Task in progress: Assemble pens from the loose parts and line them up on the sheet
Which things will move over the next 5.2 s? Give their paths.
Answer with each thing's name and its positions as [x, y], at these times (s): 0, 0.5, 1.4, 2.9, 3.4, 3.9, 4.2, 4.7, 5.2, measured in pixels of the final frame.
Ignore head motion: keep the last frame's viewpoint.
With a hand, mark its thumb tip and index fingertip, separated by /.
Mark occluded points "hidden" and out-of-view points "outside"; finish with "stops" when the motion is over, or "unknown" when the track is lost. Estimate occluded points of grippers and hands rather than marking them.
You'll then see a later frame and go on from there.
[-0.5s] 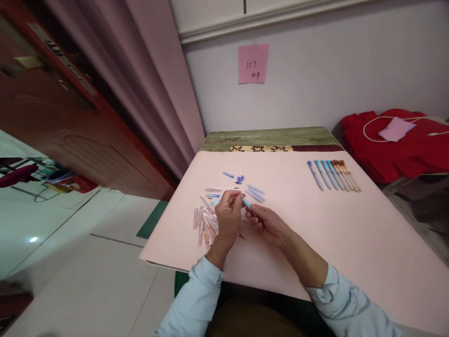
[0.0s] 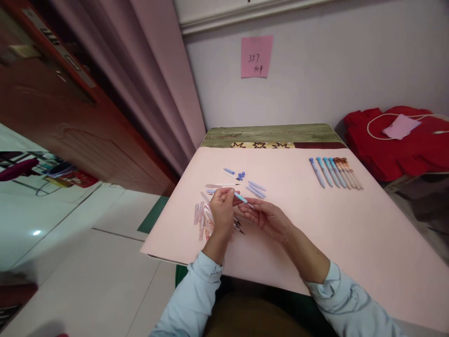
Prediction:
turquoise pen upper section: [240, 198] [235, 197] [234, 195] [241, 200] [254, 215] stops
left hand: [234, 189]/[232, 191] [228, 188]/[226, 192] [227, 187]/[224, 192] [239, 201]/[236, 198] [254, 200]/[250, 201] [252, 201]/[251, 203] stops
right hand: [252, 207]/[244, 199] [251, 205]/[245, 200] [251, 202]/[246, 200] [262, 194]/[264, 193] [255, 201]/[255, 199] [255, 200]/[254, 201] [255, 201]/[255, 204] [255, 201]/[255, 202] [256, 202]/[255, 200]

